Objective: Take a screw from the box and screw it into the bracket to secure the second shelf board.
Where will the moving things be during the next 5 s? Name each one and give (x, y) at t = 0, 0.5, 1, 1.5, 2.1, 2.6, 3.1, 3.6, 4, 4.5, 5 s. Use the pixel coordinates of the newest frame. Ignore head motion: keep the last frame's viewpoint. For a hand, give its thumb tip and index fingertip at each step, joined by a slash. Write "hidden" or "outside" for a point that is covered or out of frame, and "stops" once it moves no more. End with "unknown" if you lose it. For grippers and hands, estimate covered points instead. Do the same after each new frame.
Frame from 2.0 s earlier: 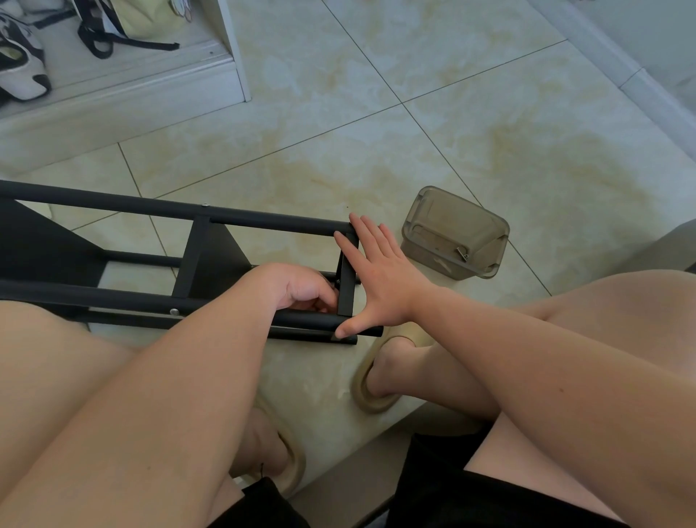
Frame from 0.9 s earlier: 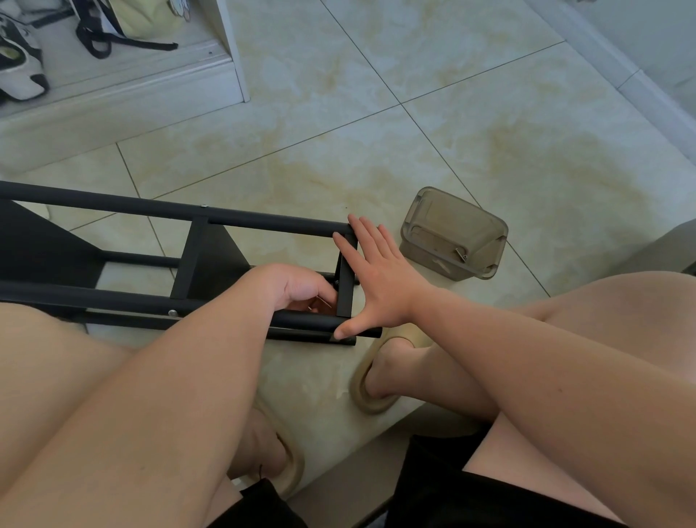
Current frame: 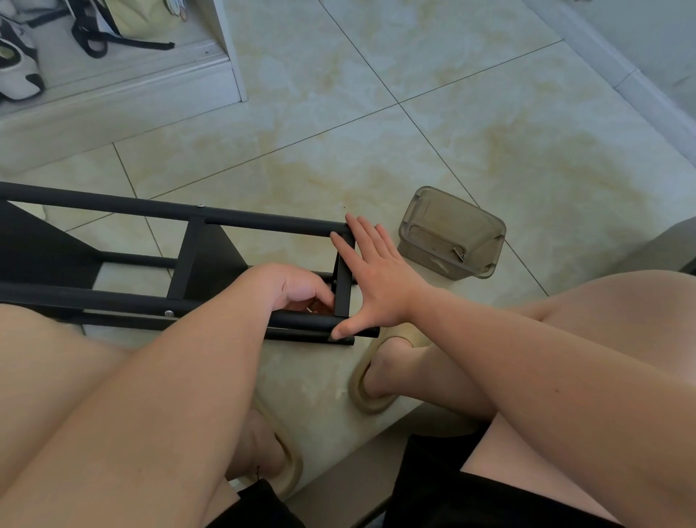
black metal shelf rack: (202, 268) (203, 267) (188, 248) (203, 187) (206, 179) (218, 200) (222, 207) (217, 203) (213, 189) stops
left hand: (337, 314)/(341, 320) (330, 314)/(342, 313) (299, 241)/(305, 250) (199, 183)/(164, 148) (159, 166)/(160, 152) (148, 141)/(152, 123) (152, 151)/(159, 136) (185, 135)/(184, 111) (351, 170)/(355, 157) (420, 247)/(414, 247) (422, 249)/(420, 243)
right hand: (326, 334)/(337, 228) (327, 334)/(336, 227) (332, 279)/(328, 187) (333, 140)/(341, 138) (347, 118)/(341, 115) (333, 97)/(323, 79) (284, 116)/(283, 86) (297, 123)/(300, 95) (414, 172)/(412, 153) (461, 248)/(457, 247) (462, 238)/(455, 237)

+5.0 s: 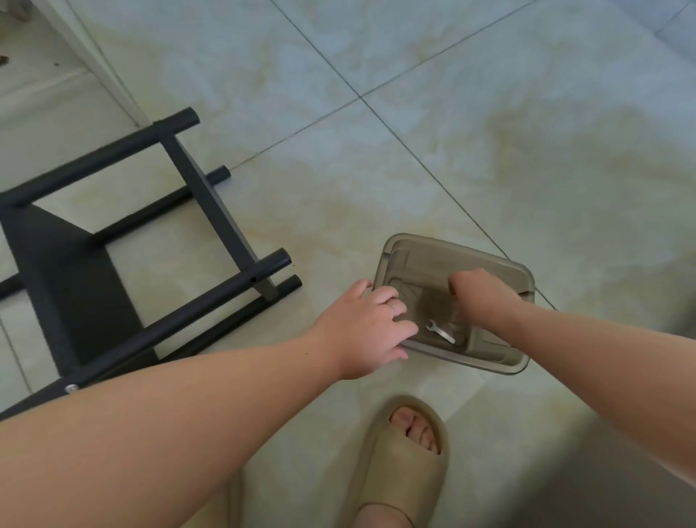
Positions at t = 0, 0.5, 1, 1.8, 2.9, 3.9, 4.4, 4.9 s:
black metal shelf rack: (76, 283) (76, 283) (78, 274) (71, 281) (81, 281) (84, 285) (87, 285) (125, 278)
silver screw: hidden hidden (252, 273) (253, 284) (247, 289) hidden hidden hidden
left hand: (406, 347)/(404, 328) (250, 306)/(230, 322) (205, 251)/(208, 280) (246, 253)/(250, 276) (246, 253)/(247, 281) (244, 256)/(240, 273) (244, 255)/(238, 273) (250, 236)/(242, 222)
right hand: (470, 299)/(458, 296) (365, 243)/(354, 242) (272, 271)/(268, 275) (262, 298)/(267, 296) (258, 289)/(257, 293) (255, 284)/(260, 269) (251, 280)/(261, 264) (327, 291)/(329, 263)

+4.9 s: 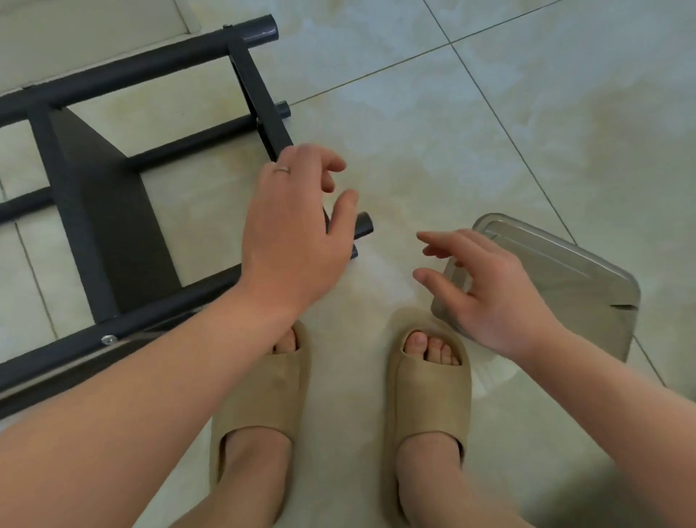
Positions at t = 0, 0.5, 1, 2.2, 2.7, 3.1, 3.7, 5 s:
black metal shelf rack: (103, 218) (103, 218) (103, 218) (103, 218) (60, 212) (39, 228) (53, 231) (49, 233)
left hand: (349, 187)/(339, 168) (466, 316)/(454, 312) (467, 305)/(456, 303) (270, 185)/(294, 163) (296, 226)/(315, 228) (291, 243)/(315, 246) (307, 246)/(314, 246) (309, 242)/(321, 242)
right hand: (419, 269)/(418, 236) (545, 307)/(525, 294) (545, 312)/(527, 306) (334, 224)/(322, 190) (325, 257)/(304, 195) (310, 281)/(248, 148) (307, 271)/(260, 152) (306, 270)/(264, 156)

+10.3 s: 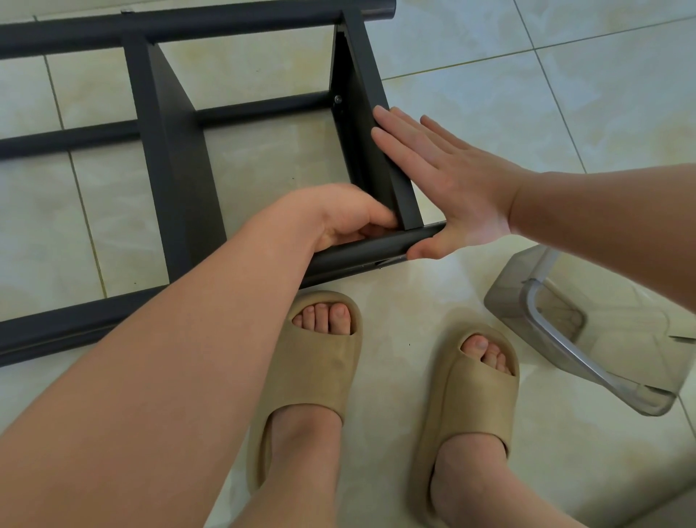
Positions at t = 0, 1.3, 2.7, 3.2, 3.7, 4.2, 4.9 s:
black metal shelf rack: (176, 161) (177, 161) (176, 163) (178, 156) (182, 150) stops

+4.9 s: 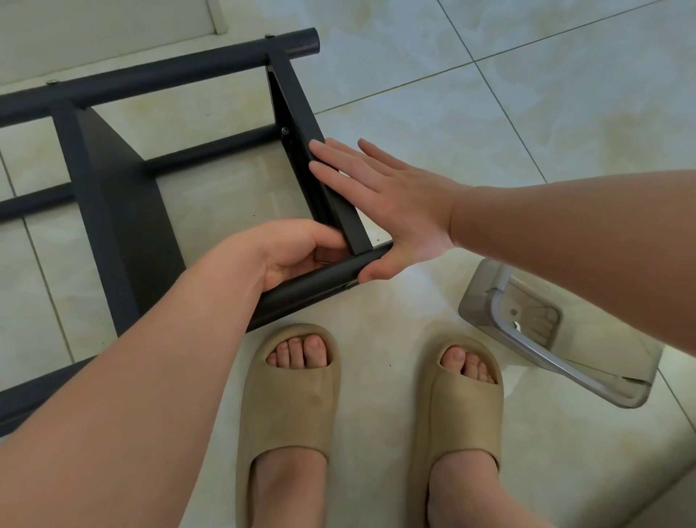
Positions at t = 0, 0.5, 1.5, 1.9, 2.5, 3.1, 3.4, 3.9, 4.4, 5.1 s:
left hand: (352, 256)/(367, 261) (345, 260)/(358, 254) (353, 255)/(364, 256) (348, 258)/(360, 256) (345, 260)/(360, 257) (346, 258)/(360, 248) stops

